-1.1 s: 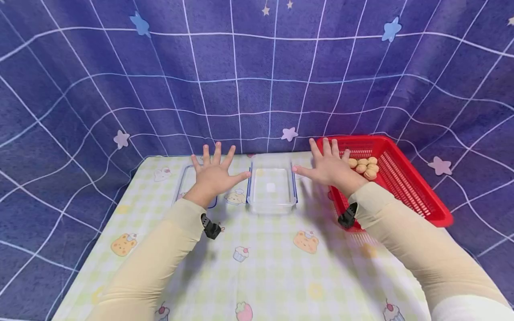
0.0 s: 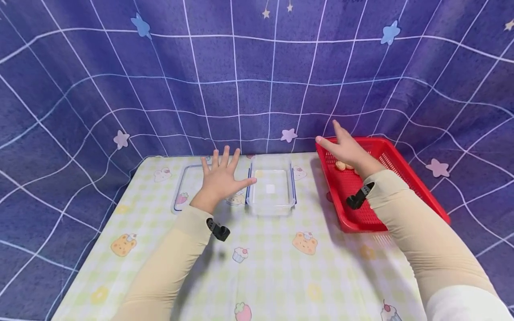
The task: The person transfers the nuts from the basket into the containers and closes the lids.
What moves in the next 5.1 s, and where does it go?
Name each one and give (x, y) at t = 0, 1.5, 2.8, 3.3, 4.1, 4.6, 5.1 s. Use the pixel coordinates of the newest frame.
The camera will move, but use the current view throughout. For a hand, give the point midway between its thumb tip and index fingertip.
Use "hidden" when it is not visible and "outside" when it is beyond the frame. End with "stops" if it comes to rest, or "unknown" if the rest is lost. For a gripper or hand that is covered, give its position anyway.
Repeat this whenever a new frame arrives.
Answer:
tan walnut: (341, 165) (341, 165) (341, 163) (343, 165) (343, 157) (342, 152) (342, 149)
left hand: (242, 164) (251, 192) stops
right hand: (321, 130) (335, 149) (333, 164) (332, 166) (332, 157) (330, 151) (330, 147)

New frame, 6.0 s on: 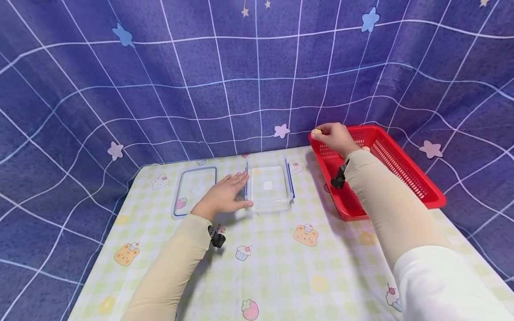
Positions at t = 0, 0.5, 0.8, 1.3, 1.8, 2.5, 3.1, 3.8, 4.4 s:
tan walnut: (316, 133) (303, 132) (297, 134) (288, 138) (278, 142) (268, 151) (260, 159) (256, 165) (255, 166)
right hand: (309, 134) (296, 132) (289, 135) (281, 138) (271, 143) (261, 152) (252, 160) (248, 166) (247, 168)

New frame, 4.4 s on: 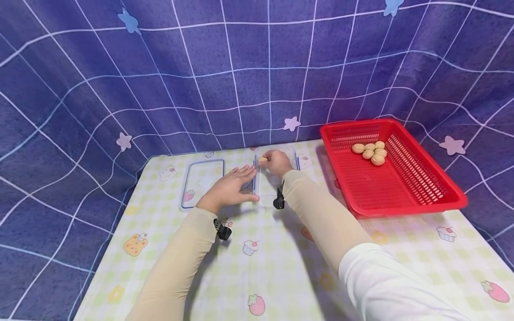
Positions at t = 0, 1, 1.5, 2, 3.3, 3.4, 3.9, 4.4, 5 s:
right hand: (255, 162) (257, 162) (257, 161) (263, 150) (320, 109) (325, 108) (344, 113) (355, 122) (353, 134)

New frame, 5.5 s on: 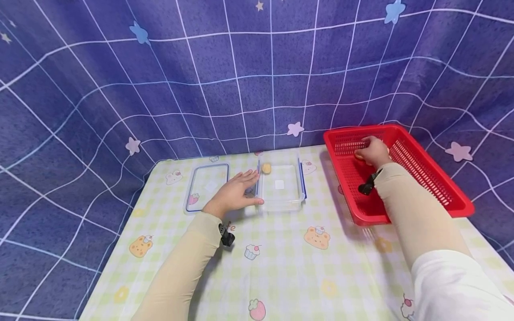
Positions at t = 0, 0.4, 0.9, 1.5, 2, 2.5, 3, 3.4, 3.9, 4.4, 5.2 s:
tan walnut: (359, 154) (354, 155) (354, 153) (353, 145) (353, 139) (349, 135) (342, 131) (334, 130) (321, 130) (308, 131) (301, 134)
right hand: (354, 147) (348, 154) (348, 154) (348, 146) (346, 139) (343, 135) (336, 129) (328, 129) (315, 130) (303, 131) (295, 133)

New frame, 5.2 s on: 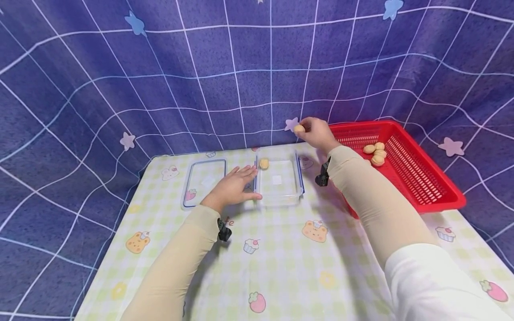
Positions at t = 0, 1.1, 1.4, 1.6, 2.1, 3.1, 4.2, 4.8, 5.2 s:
tan walnut: (300, 129) (286, 136) (282, 140) (281, 142) (276, 146) (273, 153) (272, 160) stops
right hand: (293, 129) (280, 137) (277, 140) (275, 143) (270, 147) (268, 153) (266, 161) stops

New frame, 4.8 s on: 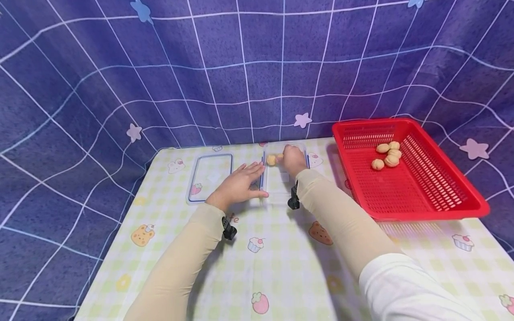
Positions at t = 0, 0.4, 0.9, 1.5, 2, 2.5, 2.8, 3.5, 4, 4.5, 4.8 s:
tan walnut: (377, 164) (377, 164) (377, 164) (377, 164) (377, 164) (377, 164) (376, 164) (376, 163) (376, 156) (375, 148) (371, 144)
right hand: (275, 158) (275, 157) (274, 154) (313, 125) (356, 131) (366, 151) (366, 159) (368, 166) (368, 157) (364, 148) (362, 144)

